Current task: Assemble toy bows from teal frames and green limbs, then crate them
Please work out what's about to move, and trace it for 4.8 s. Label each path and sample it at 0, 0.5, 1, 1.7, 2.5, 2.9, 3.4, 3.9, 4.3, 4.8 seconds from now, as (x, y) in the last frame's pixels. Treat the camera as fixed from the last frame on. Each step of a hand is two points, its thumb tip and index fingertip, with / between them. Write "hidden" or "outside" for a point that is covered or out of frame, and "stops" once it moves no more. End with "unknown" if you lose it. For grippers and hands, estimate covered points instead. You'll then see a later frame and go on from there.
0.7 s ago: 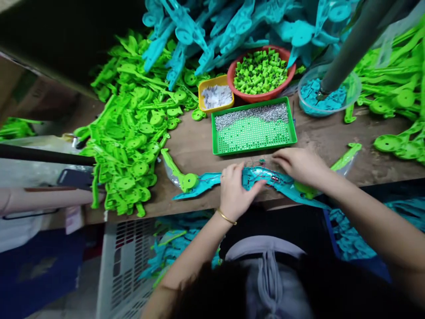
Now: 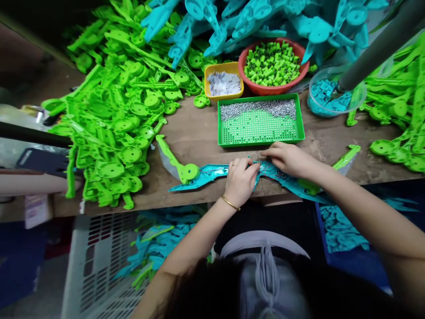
left hand: (259, 168)/(260, 166) (257, 171)/(261, 170) (256, 170)/(256, 166) (257, 169)/(259, 170) (259, 172)/(262, 172) (259, 172)/(264, 170) (263, 177)/(267, 173) (268, 172)/(267, 171) stops
right hand: (271, 157)/(260, 154) (262, 162)/(256, 160) (262, 165)/(259, 164) (263, 165)/(258, 165) (284, 175)/(281, 173) (268, 174)/(267, 173) (276, 172)/(273, 171) (273, 173)/(272, 171) (272, 169)/(272, 169) (272, 166)/(272, 166)

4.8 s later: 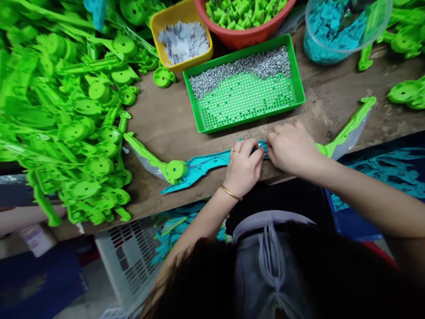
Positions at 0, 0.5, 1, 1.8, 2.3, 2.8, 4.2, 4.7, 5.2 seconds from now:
left hand: (264, 155)/(264, 154) (259, 161)/(263, 153) (262, 150)/(266, 148) (258, 155)/(264, 152) (262, 167)/(260, 154) (266, 170)/(269, 156) (257, 167)/(257, 156) (259, 168)/(257, 156) (263, 170)/(263, 155)
right hand: (269, 145)/(269, 145) (283, 154)/(281, 154) (270, 148)/(268, 146) (273, 146)/(270, 148) (284, 157)/(278, 151) (279, 155)/(274, 149) (267, 163)/(258, 155) (274, 165)/(269, 156) (299, 146)/(293, 143)

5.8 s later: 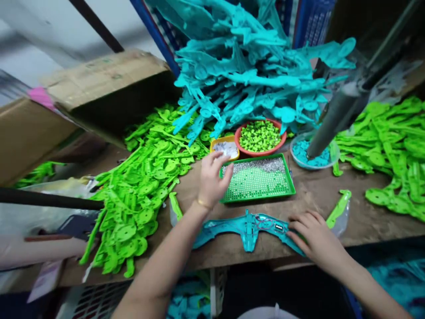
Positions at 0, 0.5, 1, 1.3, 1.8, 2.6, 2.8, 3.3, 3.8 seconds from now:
teal bow frame cover half: hidden hidden (156, 94) (96, 103) (51, 179) (141, 185) (133, 189) (89, 221) outside
small green peg with spring: hidden hidden hidden hidden hidden (209, 237) (206, 253) (227, 244) outside
left hand: (232, 166)/(232, 159) (204, 96)/(203, 101) (159, 108)/(154, 95) (96, 156)/(115, 143) (77, 234)/(96, 211) (166, 234)/(185, 217) (162, 251)/(178, 222) (153, 300)/(160, 236) (54, 311)/(63, 299)
right hand: (290, 233)/(289, 232) (313, 217)/(309, 211) (279, 216)/(276, 214) (213, 191)/(215, 189) (232, 135)/(236, 135) (209, 244)/(211, 236) (199, 258)/(210, 244) (218, 243)/(221, 245) (247, 143)/(253, 146)

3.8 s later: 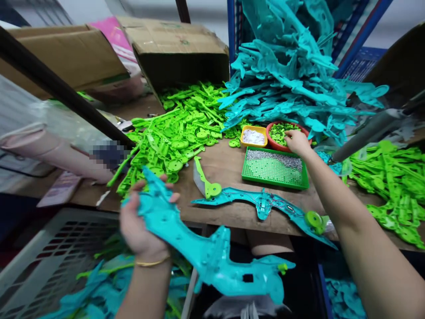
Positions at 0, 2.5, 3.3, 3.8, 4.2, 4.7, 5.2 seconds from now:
teal bow frame cover half: (214, 259) (207, 187) (272, 204) (272, 207) (274, 208) (272, 207) (270, 206)
left hand: (134, 191)/(142, 184) (209, 200)/(203, 196) (203, 216)/(196, 199) (207, 218)/(202, 201) (210, 216)/(204, 202) (195, 222)/(183, 208) (199, 210)/(191, 200)
right hand: (283, 133)/(283, 139) (306, 257)/(295, 231) (300, 209)/(298, 194) (300, 216)/(298, 200) (301, 217)/(298, 200) (298, 217)/(297, 201) (295, 213)/(295, 199)

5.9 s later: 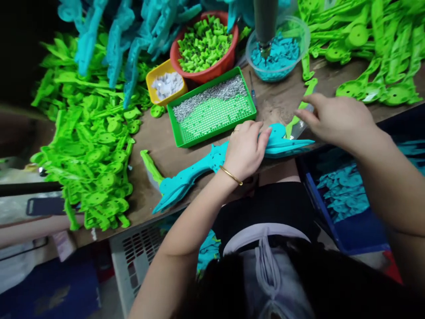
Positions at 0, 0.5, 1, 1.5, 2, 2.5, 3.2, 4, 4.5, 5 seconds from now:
teal bow frame cover half: (218, 159) (228, 148) (234, 138) (233, 143) (235, 144) (232, 145) (234, 154) (243, 149) (244, 152) (247, 146)
green bow limb with clear blade: (301, 109) (291, 105) (288, 108) (287, 107) (292, 104) (293, 105) (306, 99) (327, 81) (337, 76) (344, 63)
green bow limb with clear blade: (152, 169) (158, 164) (166, 156) (162, 158) (162, 154) (159, 157) (160, 163) (164, 162) (163, 159) (165, 164)
left hand: (270, 131)/(266, 127) (275, 142)/(267, 130) (274, 145)/(268, 129) (272, 147)/(268, 130) (276, 146)/(267, 131) (277, 142)/(267, 130) (293, 149)/(268, 148) (298, 115)/(274, 140) (274, 121)/(262, 140) (239, 118)/(238, 131)
right hand: (294, 113)/(301, 103) (294, 109)/(286, 102) (291, 157)/(289, 152) (287, 160)/(281, 153) (302, 155)/(300, 147) (300, 147)/(293, 153) (317, 129)/(306, 137) (334, 125)/(307, 135) (302, 132)/(296, 140) (309, 128)/(300, 136)

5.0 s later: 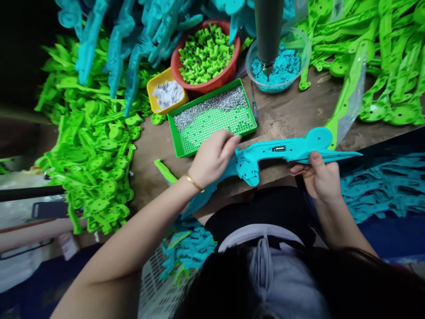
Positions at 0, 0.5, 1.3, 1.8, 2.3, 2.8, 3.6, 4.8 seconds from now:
teal bow frame cover half: (247, 164) (246, 159) (260, 162) (261, 175) (253, 179) (228, 193) (195, 208) (232, 167)
green bow limb with clear blade: (348, 96) (337, 90) (317, 132) (301, 157) hidden hidden hidden (309, 127)
green bow limb with clear blade: (166, 173) (154, 186) (159, 192) (170, 204) (174, 199) (162, 200) (165, 186) (159, 166)
left hand: (239, 138)/(238, 147) (226, 161)/(219, 177) (233, 165)/(224, 176) (241, 175)/(231, 180) (240, 175)/(237, 167) (205, 185)/(209, 179) (195, 224)/(211, 210) (217, 177)/(220, 160)
right hand: (309, 152)/(301, 155) (284, 156)/(277, 161) (208, 213)/(224, 211) (192, 238)/(200, 238) (194, 231)/(203, 240) (199, 236)/(207, 236) (206, 240)/(218, 238) (277, 66)/(277, 57)

